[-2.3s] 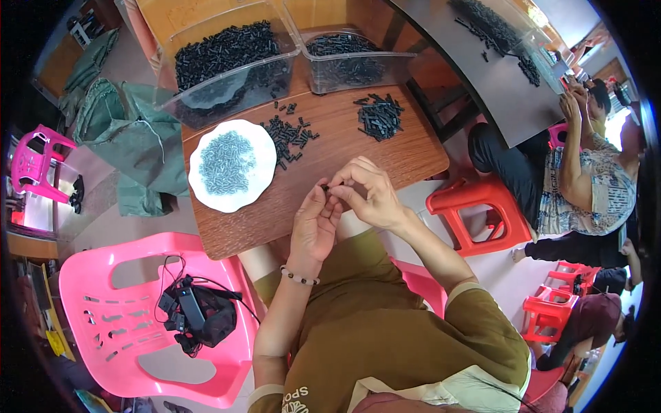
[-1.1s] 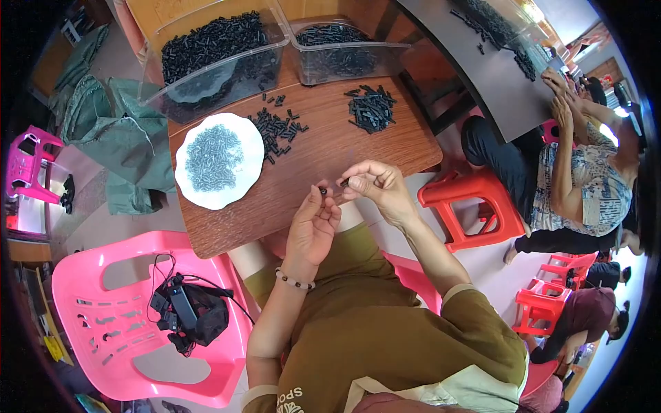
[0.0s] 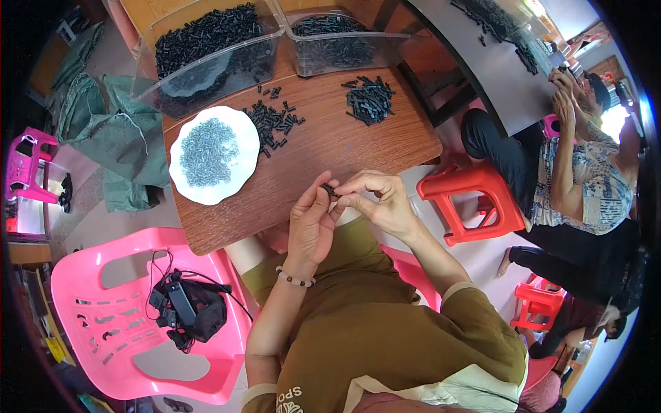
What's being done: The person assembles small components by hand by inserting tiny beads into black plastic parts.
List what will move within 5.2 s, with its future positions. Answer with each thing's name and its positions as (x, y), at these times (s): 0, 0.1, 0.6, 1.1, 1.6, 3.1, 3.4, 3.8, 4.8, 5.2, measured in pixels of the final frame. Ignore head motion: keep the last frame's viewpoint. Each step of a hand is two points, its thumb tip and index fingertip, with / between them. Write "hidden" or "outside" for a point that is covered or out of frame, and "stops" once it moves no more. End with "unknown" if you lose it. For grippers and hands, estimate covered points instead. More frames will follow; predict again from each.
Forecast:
black plastic sleeve: (327, 189) (327, 188) (331, 192) (333, 195) (335, 200) (339, 212) (341, 212) (339, 211) (325, 194) (325, 130)
black plastic insert: (335, 194) (335, 193) (337, 198) (338, 202) (342, 208) (344, 218) (345, 217) (341, 211) (332, 196) (332, 132)
left hand: (320, 191)/(326, 174) (322, 191)/(327, 174) (323, 194)/(331, 178) (324, 196)/(335, 184) (328, 202)/(336, 192) (332, 212)/(332, 189) (333, 215)/(331, 194) (330, 213)/(321, 188) (322, 200)/(313, 173) (293, 183)/(299, 167)
right hand: (343, 202)/(340, 192) (343, 202)/(341, 191) (346, 204)/(344, 194) (347, 207)/(346, 200) (352, 210)/(349, 206) (350, 225)/(336, 203) (352, 223)/(337, 204) (348, 217)/(335, 204) (343, 202)/(349, 190) (340, 136)/(347, 127)

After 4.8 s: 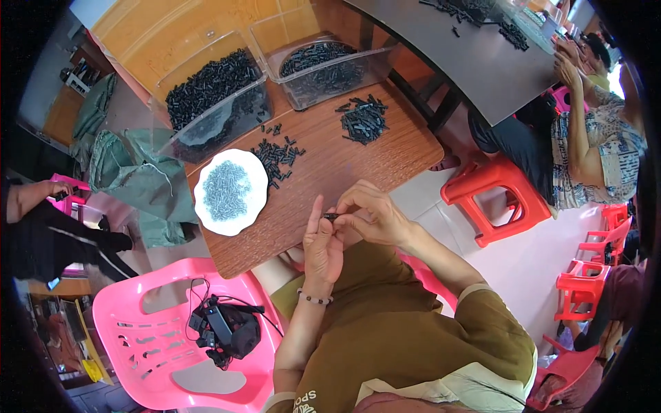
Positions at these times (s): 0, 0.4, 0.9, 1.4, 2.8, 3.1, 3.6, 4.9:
black plastic sleeve: (327, 216) (315, 160) hidden hidden hidden hidden hidden hidden
black plastic insert: (335, 217) (321, 160) hidden hidden hidden hidden hidden hidden
left hand: (325, 221)/(319, 198) (301, 209)/(307, 194) (310, 214)/(311, 196) (318, 218)/(315, 200) (318, 217)/(318, 199) (315, 216)/(316, 200) (308, 220)/(311, 210) (295, 232)/(304, 221)
right hand: (343, 222)/(347, 210) (329, 163)/(334, 154) (307, 60)/(306, 55) (294, 157)/(290, 153) (280, 174)/(287, 171) (290, 168)/(294, 162) (321, 214)/(318, 208) (300, 177)/(298, 172)

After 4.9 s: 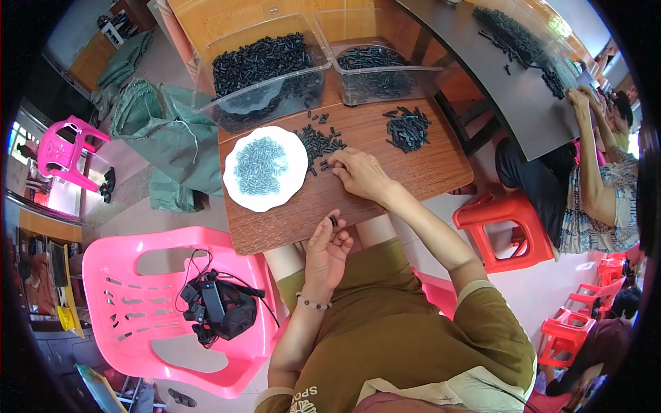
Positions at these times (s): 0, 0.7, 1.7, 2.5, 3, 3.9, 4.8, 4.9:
black plastic sleeve: (334, 220) (338, 221) (324, 228) (302, 216) (320, 216) (320, 224) (326, 207) (332, 207)
black plastic insert: hidden (325, 168) (325, 168) (325, 168) (325, 168) (325, 167) (347, 203) (350, 208)
left hand: (326, 221)/(336, 212) (333, 224)/(337, 213) (316, 232)/(322, 223) (296, 221)/(304, 211) (315, 219)/(323, 210) (314, 226)/(322, 218) (320, 212)/(328, 202) (325, 211)/(333, 203)
right hand: (338, 169)/(337, 164) (345, 168)/(344, 160) (282, 178)/(284, 174) (313, 197)/(312, 192) (335, 217)/(333, 211) (339, 168)/(336, 162) (354, 205)/(350, 198) (357, 211)/(353, 204)

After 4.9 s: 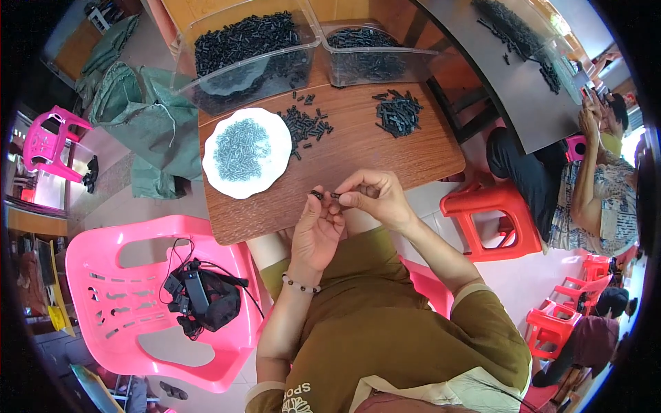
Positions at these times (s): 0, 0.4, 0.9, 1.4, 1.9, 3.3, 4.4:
black plastic sleeve: (316, 194) (326, 196) (334, 197) (344, 205) (355, 220) (360, 210) hidden
black plastic insert: (336, 195) (337, 201) (344, 203) (353, 212) (363, 227) (370, 212) hidden
left hand: (309, 198)/(318, 189) (318, 200)/(328, 191) (331, 203)/(337, 193) (342, 212)/(349, 205) (351, 226)/(358, 221) (353, 217)/(359, 202) (332, 204)/(345, 200)
right hand: (343, 199)/(339, 191) (345, 205)/(343, 198) (352, 208)/(351, 202) (358, 213)/(360, 202) (366, 234)/(346, 218) (372, 216)/(374, 207) (391, 58)/(394, 54)

